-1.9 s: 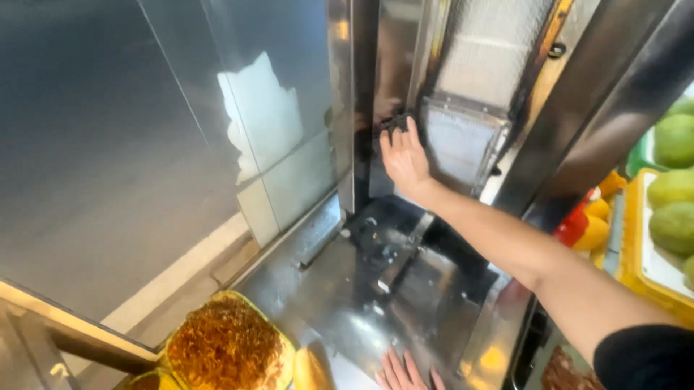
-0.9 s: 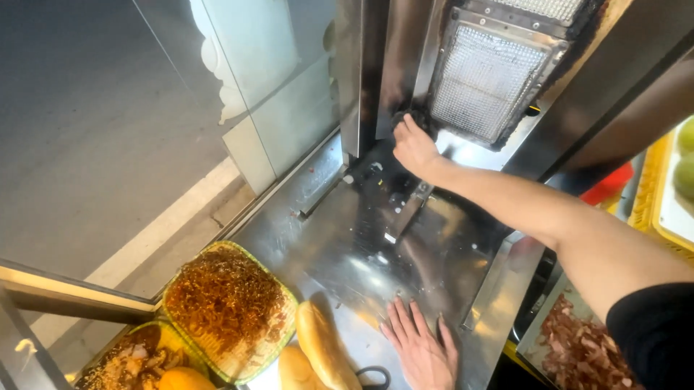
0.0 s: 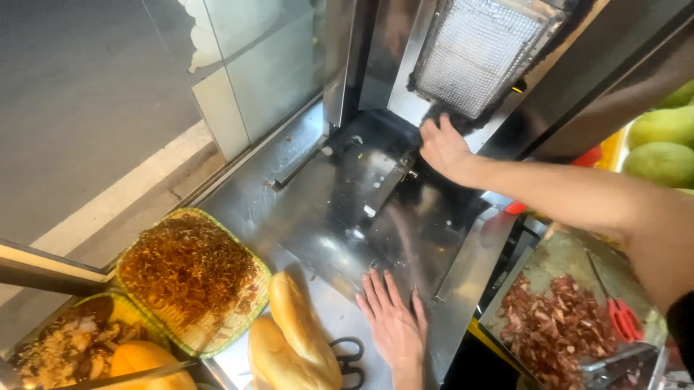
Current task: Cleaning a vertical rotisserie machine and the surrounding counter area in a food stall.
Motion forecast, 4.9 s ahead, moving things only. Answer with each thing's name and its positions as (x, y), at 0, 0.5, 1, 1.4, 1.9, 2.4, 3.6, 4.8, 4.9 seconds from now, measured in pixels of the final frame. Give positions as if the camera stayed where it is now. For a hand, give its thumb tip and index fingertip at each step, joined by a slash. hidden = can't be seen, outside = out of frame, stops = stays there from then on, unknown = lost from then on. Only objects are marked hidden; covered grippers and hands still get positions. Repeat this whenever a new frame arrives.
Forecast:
dark cleaning cloth: (436, 115) (406, 100) (400, 130) (396, 152) (389, 163) (356, 217) (362, 137) hidden hidden
left hand: (419, 294)/(388, 274) (418, 284)/(386, 265) (412, 282)/(379, 264) (410, 284)/(377, 266) (407, 285)/(376, 267) (408, 284)/(376, 265) (401, 278)/(371, 259) (405, 277)/(378, 259) (406, 278)/(377, 257)
right hand: (431, 147)/(435, 142) (408, 123)/(411, 119) (440, 145)/(443, 143) (413, 157)/(400, 142) (402, 171)/(390, 156) (379, 214)/(356, 198) (365, 155)/(366, 143) (303, 97)/(318, 88) (302, 102)/(313, 96)

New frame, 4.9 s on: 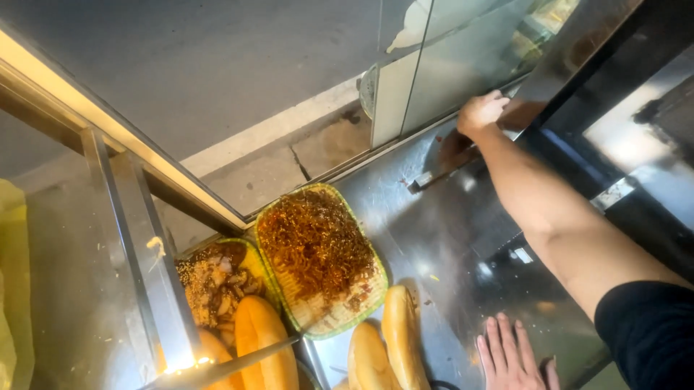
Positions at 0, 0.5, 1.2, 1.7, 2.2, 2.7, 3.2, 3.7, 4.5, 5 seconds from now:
dark cleaning cloth: hidden (402, 169) (448, 294) (501, 154) (450, 241) (423, 202) (523, 167) (512, 157) (498, 142) (489, 133)
left hand: (553, 367)/(519, 326) (555, 361)/(520, 324) (568, 375)/(558, 359) outside/(532, 374) outside/(529, 380) outside/(524, 362) (539, 386)/(519, 364) (520, 369)/(507, 348) (532, 379)/(513, 353) (540, 371)/(516, 343)
right hand: (468, 118)/(483, 112) (426, 161)/(407, 152) (466, 301)/(457, 306) (496, 158)/(506, 155) (476, 231)/(445, 221) (431, 220)/(421, 206) (532, 161)/(528, 155) (530, 118)/(529, 119) (508, 149)/(510, 139) (522, 124)/(527, 130)

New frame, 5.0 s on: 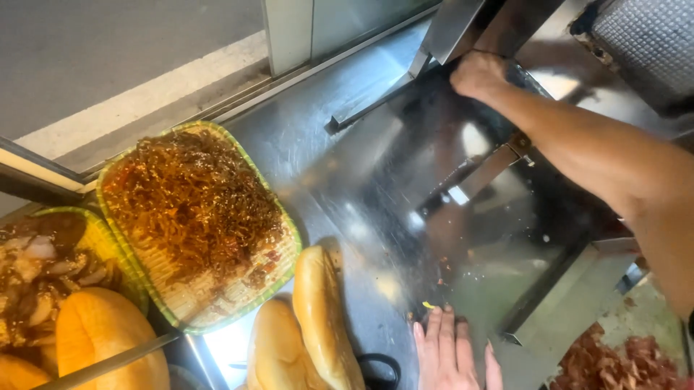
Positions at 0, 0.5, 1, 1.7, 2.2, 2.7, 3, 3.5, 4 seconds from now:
dark cleaning cloth: (428, 80) (418, 70) (409, 61) (535, 232) (582, 195) (446, 269) (573, 206) (532, 195) (562, 142)
left hand: (492, 353)/(465, 324) (476, 353)/(453, 329) (486, 351)/(461, 324) outside/(495, 362) outside/(484, 358) outside/(479, 363) outside/(485, 366) (499, 375)/(475, 339) (490, 349)/(473, 324)
right hand: (460, 74)/(465, 82) (459, 68)/(462, 76) (438, 78)/(441, 89) (589, 284)/(575, 228) (569, 194)/(602, 198) (487, 290)/(467, 247) (548, 204)/(586, 200) (515, 213)/(528, 188) (542, 149)/(560, 150)

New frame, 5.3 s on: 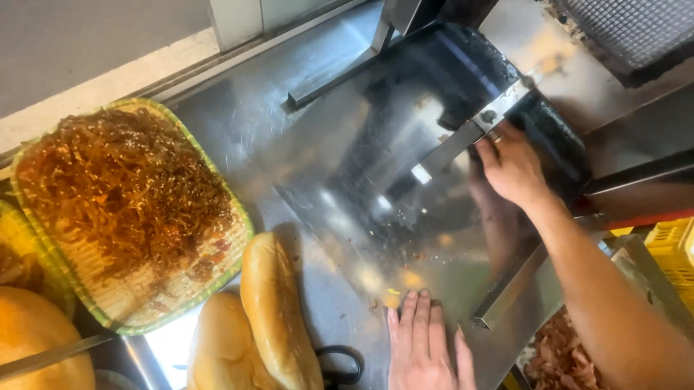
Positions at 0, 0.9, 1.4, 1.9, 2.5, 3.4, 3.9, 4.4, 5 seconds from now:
dark cleaning cloth: (460, 117) (510, 35) (444, 233) (518, 229) (500, 86) (384, 242) (533, 174) (432, 258) (290, 335)
black-handled scissors: (338, 373) (338, 373) (338, 373) (338, 373) (338, 373) (338, 373) (338, 373) (338, 373) outside
left hand: (463, 338)/(438, 305) (500, 352)/(462, 318) (503, 374)/(479, 338) outside/(498, 370) outside/(483, 342) outside/(480, 369) outside outside outside
right hand: (481, 140)/(480, 117) (512, 52)/(516, 36) (463, 260)/(442, 224) (578, 217)/(587, 182) (485, 99)/(503, 77) (386, 262)/(363, 243) (519, 186)/(529, 160) (424, 282)/(416, 248) (353, 373)/(297, 381)

